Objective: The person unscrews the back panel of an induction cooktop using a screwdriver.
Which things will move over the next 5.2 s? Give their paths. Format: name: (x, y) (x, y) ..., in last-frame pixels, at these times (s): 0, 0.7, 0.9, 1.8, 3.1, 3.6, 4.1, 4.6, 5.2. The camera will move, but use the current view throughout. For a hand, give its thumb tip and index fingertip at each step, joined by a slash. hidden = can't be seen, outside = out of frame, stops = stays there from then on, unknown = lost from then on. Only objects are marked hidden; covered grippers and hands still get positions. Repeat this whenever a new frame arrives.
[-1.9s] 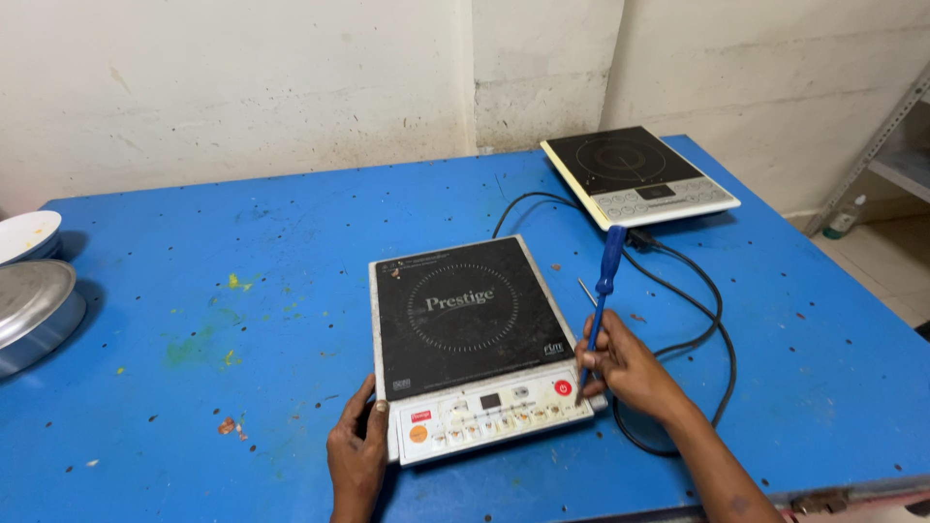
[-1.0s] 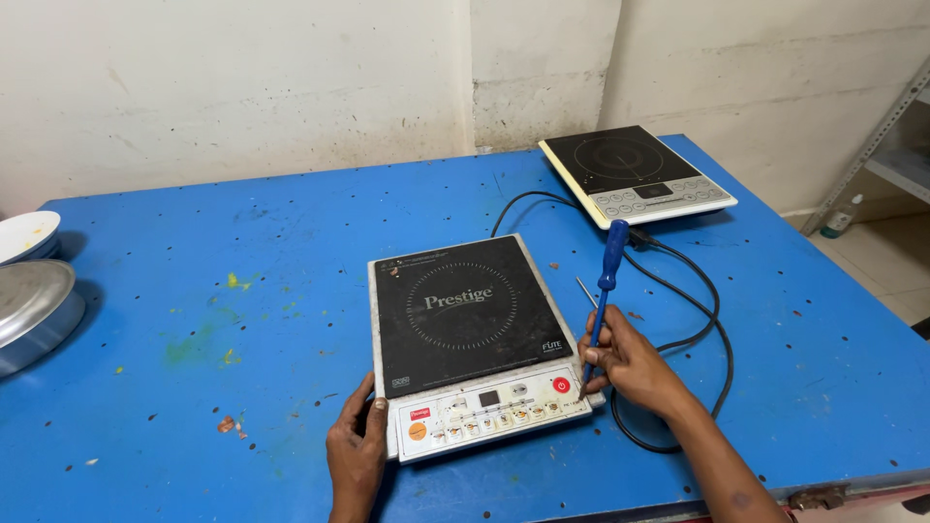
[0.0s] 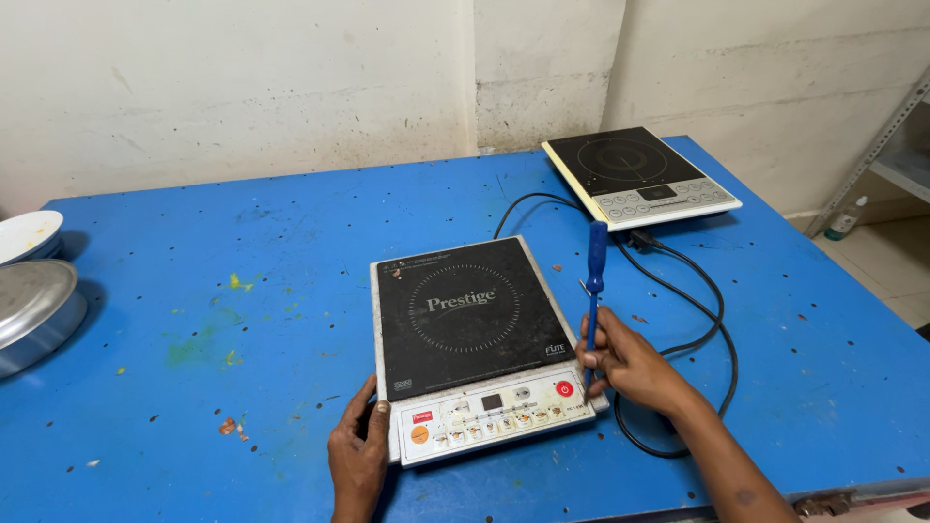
blue screwdriver with blue insulated shaft: (593, 307) (670, 446) (636, 481) (622, 470) (682, 398) (614, 372) (528, 381) (499, 379) (644, 358)
right hand: (585, 356)/(580, 338) (604, 418)/(616, 419) (609, 457)/(610, 455) (594, 437)/(600, 429) (602, 388)/(618, 389) (540, 392)/(557, 385) (467, 404)/(481, 398) (445, 408)/(455, 398) (588, 402)/(598, 388)

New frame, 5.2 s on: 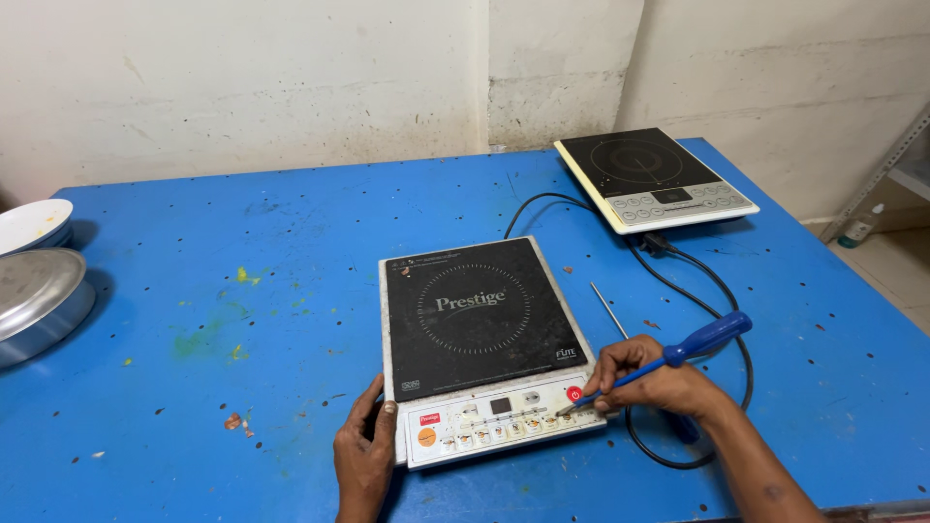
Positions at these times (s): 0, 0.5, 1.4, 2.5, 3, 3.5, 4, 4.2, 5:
blue screwdriver with blue insulated shaft: (658, 363) (691, 354) (631, 368) (572, 381) (526, 395) (504, 408) (592, 418) (581, 430) (563, 483)
right hand: (599, 407)/(610, 393) (639, 408)/(652, 390) (580, 418)/(593, 404) (520, 433)/(532, 418) (471, 445)/(483, 433) (452, 453)/(462, 443) (529, 447)/(538, 439) (511, 450)/(525, 442) (499, 459)/(509, 456)

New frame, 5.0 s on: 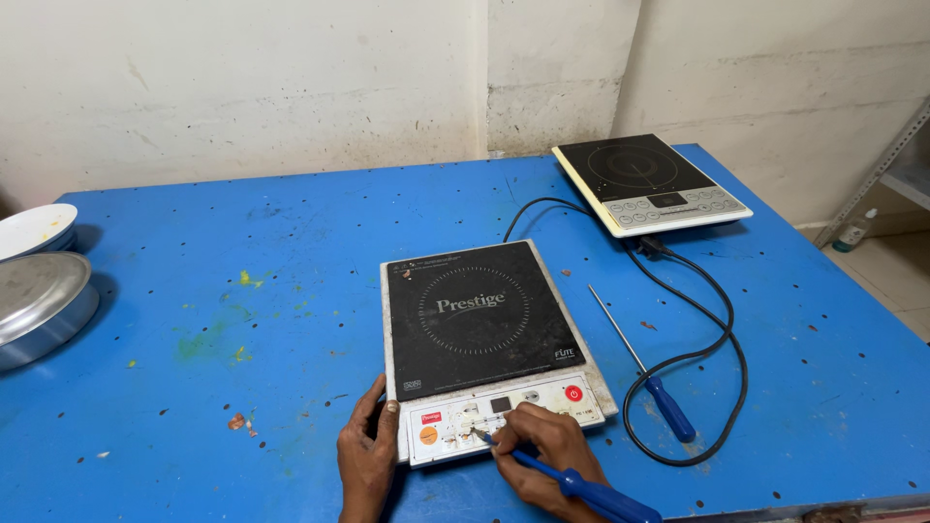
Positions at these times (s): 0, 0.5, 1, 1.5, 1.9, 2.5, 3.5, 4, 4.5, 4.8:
blue screwdriver with blue insulated shaft: (562, 478) (566, 487) (574, 496) (581, 499) (587, 498) (584, 504) (593, 499) (602, 505) (622, 503) (610, 424)
right hand: (499, 456)/(508, 453) (506, 460)/(517, 460) (516, 462)/(522, 459) (525, 462)/(536, 456) (530, 460)/(535, 452) (530, 467)/(538, 465) (544, 458)/(551, 449) (550, 458)/(554, 427) (569, 454)/(575, 434) (551, 397)/(561, 395)

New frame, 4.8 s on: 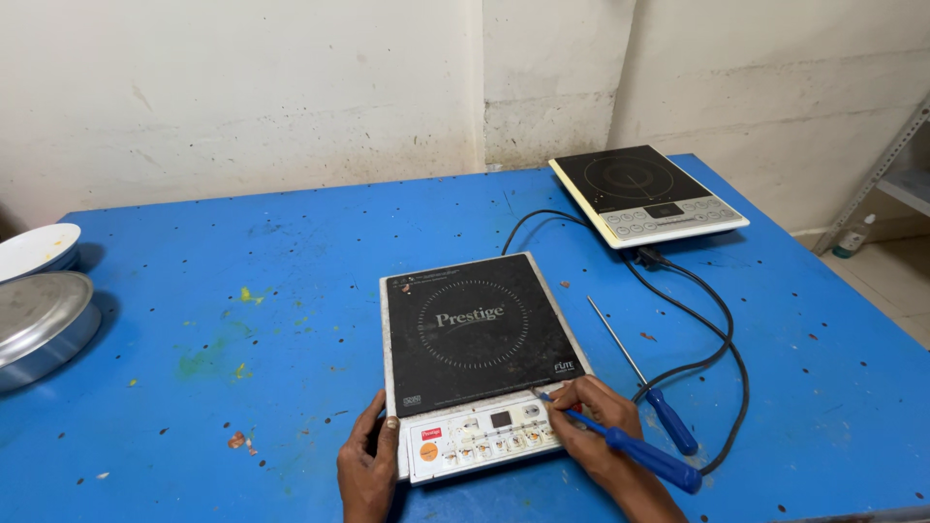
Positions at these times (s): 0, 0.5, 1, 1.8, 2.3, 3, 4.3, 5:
Prestige induction cooktop: (485, 362) (485, 362) (485, 362) (485, 362) (485, 362) (485, 362) (511, 322) (514, 315)
blue screwdriver with blue insulated shaft: (610, 434) (563, 419) (584, 441) (642, 433) (689, 487) (668, 349) (649, 310) (649, 310)
left hand: (392, 419)/(379, 396) (392, 418)/(379, 395) (392, 419)/(379, 395) (422, 401)/(415, 374) (604, 367)/(608, 381) (501, 362)/(504, 332) (426, 343)/(445, 358) (449, 238)/(469, 255)
right hand: (551, 408)/(560, 406) (524, 391)/(528, 384) (546, 407)/(549, 394) (582, 380)/(586, 375) (618, 420)/(627, 423) (649, 340)/(680, 382) (549, 267)/(556, 236) (484, 297)/(499, 237)

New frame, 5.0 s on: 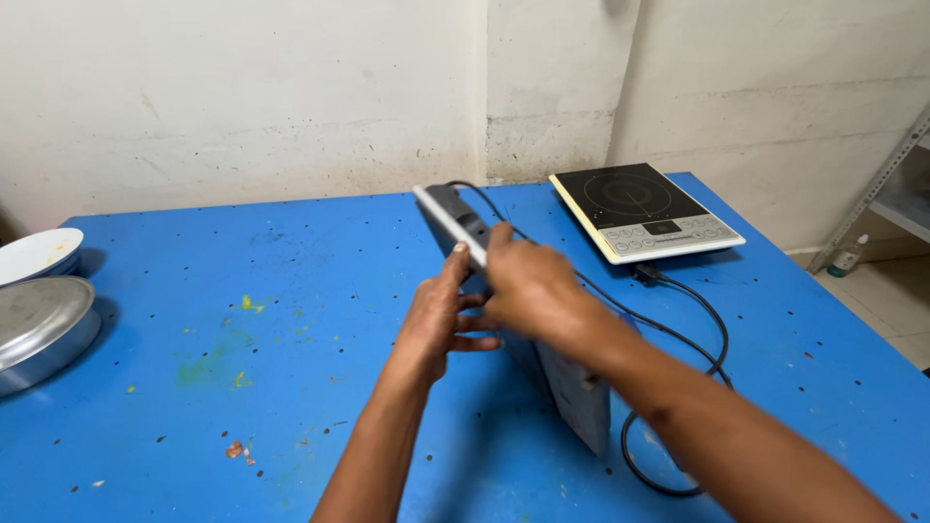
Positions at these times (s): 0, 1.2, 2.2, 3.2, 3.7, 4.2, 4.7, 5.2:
Prestige induction cooktop: (526, 327) (490, 385) (496, 377) stops
blue-handled screwdriver with bare steel shaft: (648, 384) (648, 384) (715, 324) (548, 379) (527, 377) (528, 385) (522, 374) (521, 380)
left hand: (461, 250)/(478, 269) (395, 384)/(394, 379) (527, 476)/(490, 398) (500, 435)/(515, 410) (519, 432)/(528, 422) stops
right hand: (493, 309)/(509, 251) (585, 399)/(592, 401) (770, 307)/(777, 303) (595, 287)/(558, 327) (532, 286)/(510, 312) (535, 304)/(526, 347) (530, 293)/(514, 306) (512, 290)/(482, 299)

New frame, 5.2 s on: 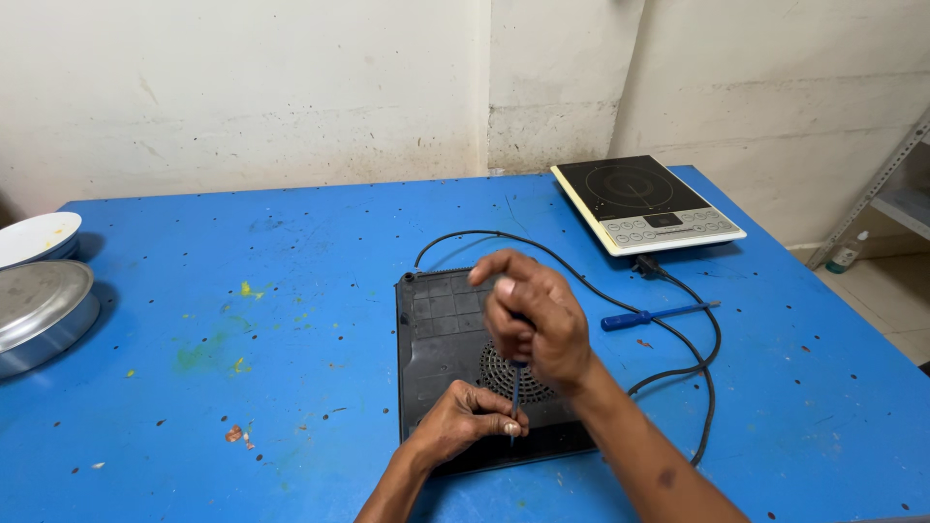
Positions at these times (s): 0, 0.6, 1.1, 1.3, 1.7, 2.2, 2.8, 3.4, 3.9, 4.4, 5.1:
right hand: (509, 281)/(480, 290) (529, 259)/(504, 293) (504, 272)/(499, 286) (501, 313)/(511, 287) (510, 314)/(502, 289) (518, 310)/(505, 287) (522, 314)/(509, 287) stops

